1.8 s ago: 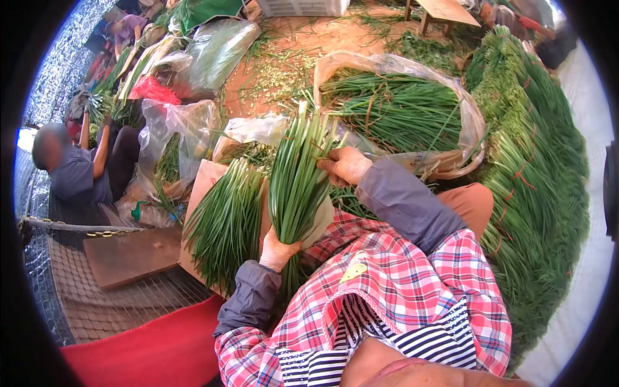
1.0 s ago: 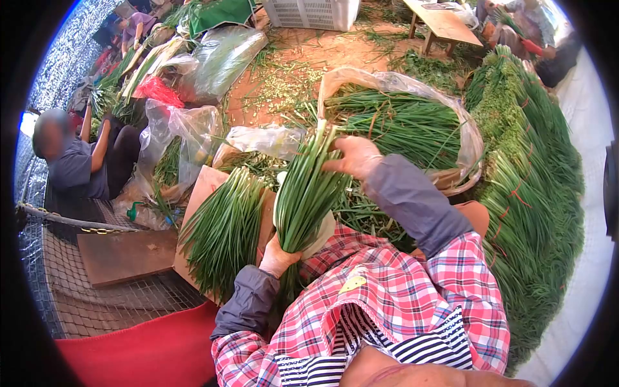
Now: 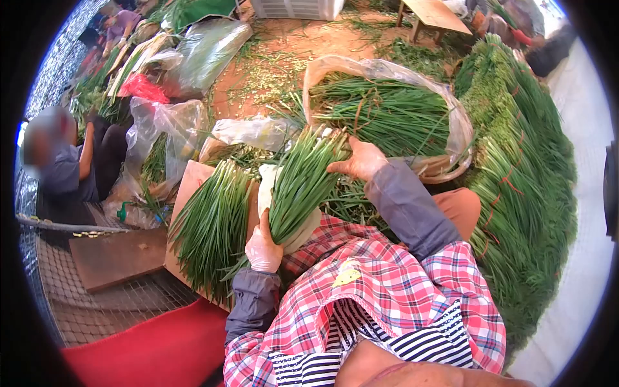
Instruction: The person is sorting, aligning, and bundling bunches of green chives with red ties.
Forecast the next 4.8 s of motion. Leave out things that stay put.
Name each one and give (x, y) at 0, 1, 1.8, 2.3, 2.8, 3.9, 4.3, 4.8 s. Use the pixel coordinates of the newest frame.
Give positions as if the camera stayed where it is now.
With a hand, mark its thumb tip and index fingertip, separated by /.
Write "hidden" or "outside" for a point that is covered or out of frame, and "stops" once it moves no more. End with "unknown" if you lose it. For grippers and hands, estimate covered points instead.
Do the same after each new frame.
bunch of green chives: (303, 186) (313, 187) (312, 193) (308, 186) (309, 193) (307, 190) (300, 187) (293, 197)
left hand: (278, 243)/(264, 210) (275, 241)/(270, 204) (279, 241)/(265, 203) (278, 240)/(263, 206) (279, 240)/(269, 205) (285, 240)/(265, 203) (277, 241)/(265, 214) (289, 264)/(293, 244)
right hand: (330, 171)/(344, 147) (352, 156)/(354, 147) (368, 160)/(369, 153) (377, 164)/(380, 161) (333, 165)/(337, 163) (356, 152)/(358, 153) (448, 144)/(448, 147) (367, 128)/(362, 115)

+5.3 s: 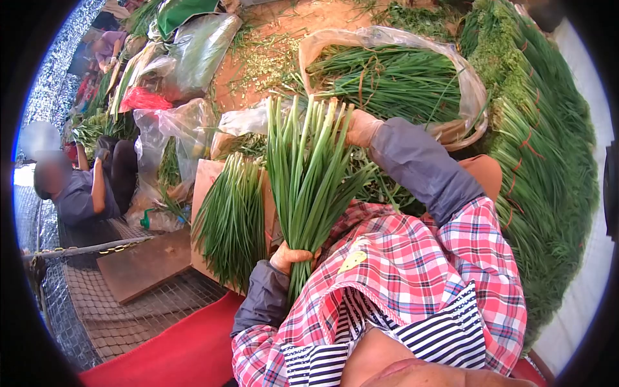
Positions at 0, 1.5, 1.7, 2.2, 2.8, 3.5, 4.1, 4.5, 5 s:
bunch of green chives: (306, 184) (307, 197) (308, 197) (310, 195) (307, 191) (301, 195) (302, 200) (303, 195) (337, 127)
left hand: (308, 256)/(317, 238) (303, 260)/(308, 236) (303, 261)/(309, 236) (312, 259)/(313, 235) (305, 260)/(310, 233) (305, 258)/(309, 234) (305, 260)/(309, 236) (313, 261)/(311, 232) (297, 200)/(283, 152)
right hand: (331, 138)/(325, 131) (352, 146)/(348, 142) (408, 146)/(409, 141) (316, 179)/(312, 167) (401, 160)/(398, 140) (344, 151)/(348, 159) (421, 150)/(427, 152) (343, 199)/(337, 187) (349, 158)/(310, 142)

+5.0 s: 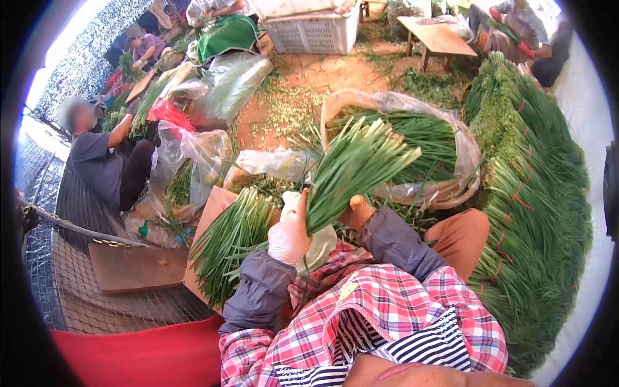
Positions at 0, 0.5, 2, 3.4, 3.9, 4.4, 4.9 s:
bunch of green chives: (348, 174) (345, 192) (313, 221) (328, 218) (326, 220) (320, 232) (320, 230)
left hand: (305, 232)/(300, 188) (249, 215)/(237, 179) (313, 275)/(312, 263) (311, 262)/(297, 240) (294, 261)/(290, 230) (300, 282)/(296, 258) (300, 282)/(301, 258)
right hand: (355, 199)/(324, 184) (358, 197)/(328, 192) (410, 147)/(405, 144) (364, 211)/(370, 206) (389, 167)/(379, 170) (387, 180)/(385, 180) (364, 200)/(365, 200)

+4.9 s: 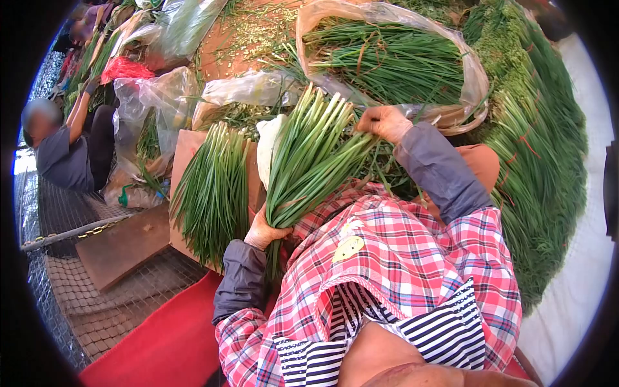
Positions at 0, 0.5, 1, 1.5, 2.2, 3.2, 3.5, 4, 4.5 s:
bunch of green chives: (308, 164) (305, 163) (302, 160) (295, 157) (297, 165) (290, 163) (297, 165) (299, 169) (300, 169)
left hand: (292, 229)/(289, 200) (292, 231)/(288, 199) (299, 229)/(291, 197) (298, 228)/(289, 197) (295, 229)/(291, 201) (300, 230)/(287, 194) (297, 231)/(287, 192) (291, 242)/(285, 204) (293, 243)/(292, 201)
right hand: (360, 126)/(360, 125) (363, 123)/(363, 117) (361, 117)/(359, 112) (366, 131)/(366, 131) (466, 141)/(462, 131) (306, 184)/(307, 189) (411, 173)/(404, 181) (341, 137)/(328, 122) (344, 118)/(341, 114)

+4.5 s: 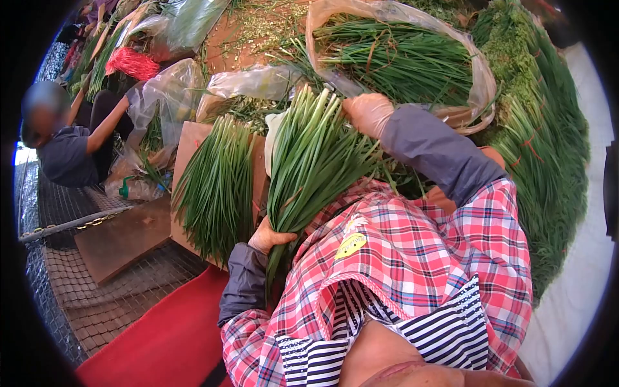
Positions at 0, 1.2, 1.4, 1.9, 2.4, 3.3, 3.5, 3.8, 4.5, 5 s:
bunch of green chives: (309, 164) (318, 179) (316, 188) (333, 179) (340, 171) (344, 169) (345, 167) (344, 171) (312, 163) (314, 171)
left hand: (300, 240)/(299, 197) (296, 258)/(285, 216) (270, 225)/(245, 178) (333, 198)/(332, 158) (328, 174)/(340, 173) (345, 205)/(340, 168) (343, 199)/(341, 167) (328, 182)/(336, 170) (303, 199)/(308, 169) (308, 197)/(314, 171)
right hand: (355, 115)/(352, 111) (361, 108)/(335, 107) (377, 110)/(337, 106) (358, 118)/(339, 97) (357, 120)/(357, 103) (381, 109)/(371, 116) (366, 103)/(357, 101) (360, 107)/(355, 110) (418, 139)/(426, 129) (349, 173)/(354, 172)

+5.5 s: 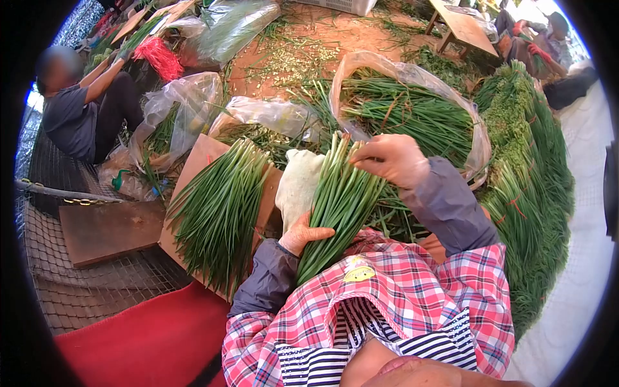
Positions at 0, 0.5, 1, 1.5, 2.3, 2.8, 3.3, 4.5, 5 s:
bunch of green chives: (339, 208) (335, 209) (347, 202) (343, 203) (346, 206) (361, 203) (372, 211) (485, 129) (151, 125)
left hand: (332, 232)/(336, 207) (335, 230)/(337, 205) (332, 234)/(337, 206) (322, 220)/(330, 202) (328, 227)/(343, 206) (346, 219)/(352, 213) (360, 228)/(365, 223) (329, 199)/(327, 170) (172, 158)/(84, 114)
right hand: (359, 168)/(356, 157) (337, 209)/(341, 200) (413, 109)/(389, 109) (420, 158)/(381, 148) (384, 159)/(354, 119) (403, 175)/(368, 135) (401, 182)/(365, 142) (564, 51)/(567, 45) (161, 82)/(159, 54)

